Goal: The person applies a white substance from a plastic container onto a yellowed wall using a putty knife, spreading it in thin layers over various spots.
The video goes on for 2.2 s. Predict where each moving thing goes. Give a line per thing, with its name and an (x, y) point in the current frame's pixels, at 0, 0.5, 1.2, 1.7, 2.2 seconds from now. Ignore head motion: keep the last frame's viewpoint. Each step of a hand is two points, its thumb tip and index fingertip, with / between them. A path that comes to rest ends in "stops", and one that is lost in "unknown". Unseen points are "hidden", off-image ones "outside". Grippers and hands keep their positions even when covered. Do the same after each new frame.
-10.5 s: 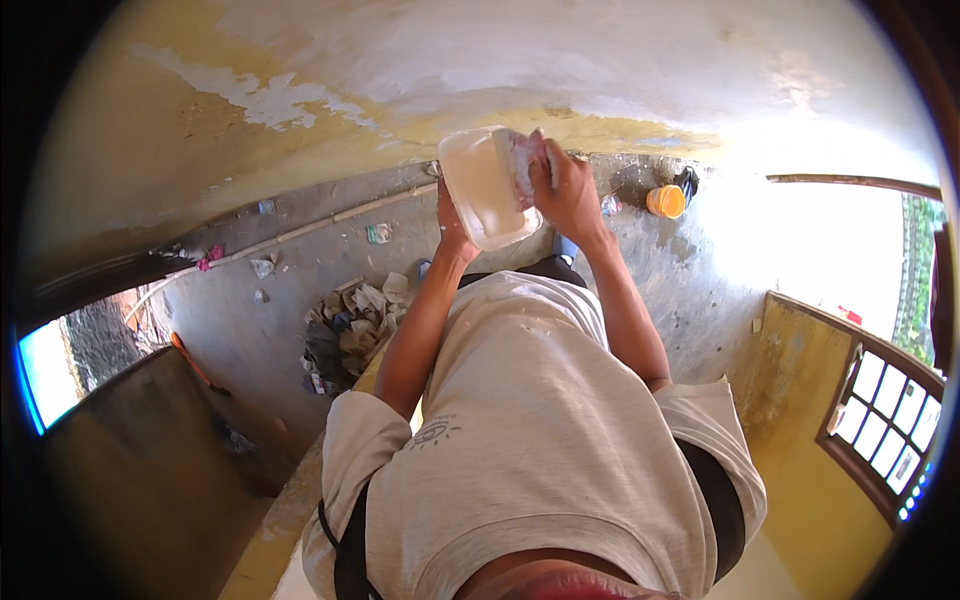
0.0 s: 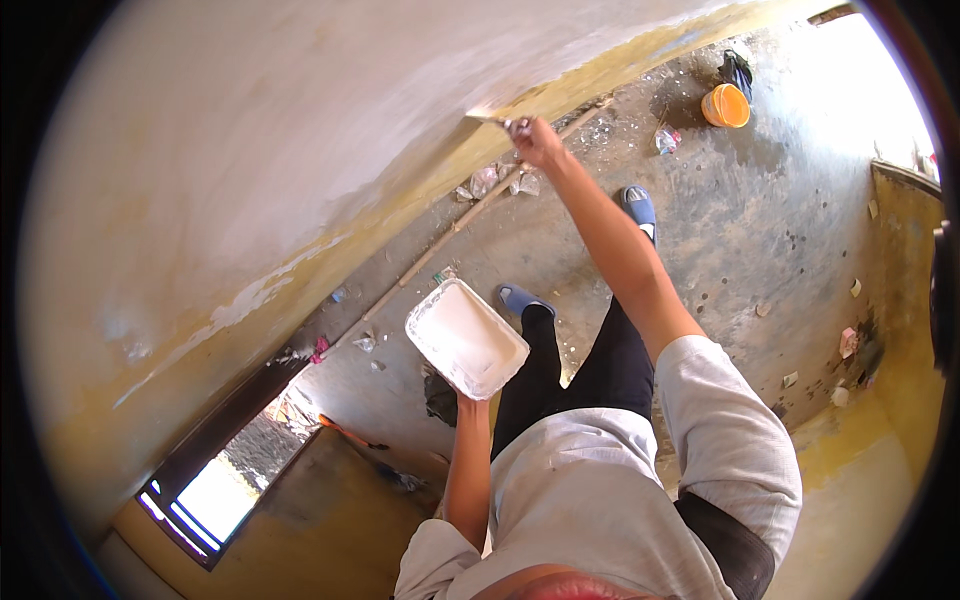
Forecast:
white rectangular plastic container: hidden hidden (474, 335) (428, 349) (426, 334)
wide pinkish putty knife: (497, 120) (691, 42) (481, 337) (425, 370) (457, 316)
right hand: (526, 119)/(517, 118) (696, 53)/(690, 48) (512, 341)/(527, 342) (437, 371)/(446, 366) (486, 330)/(478, 314)

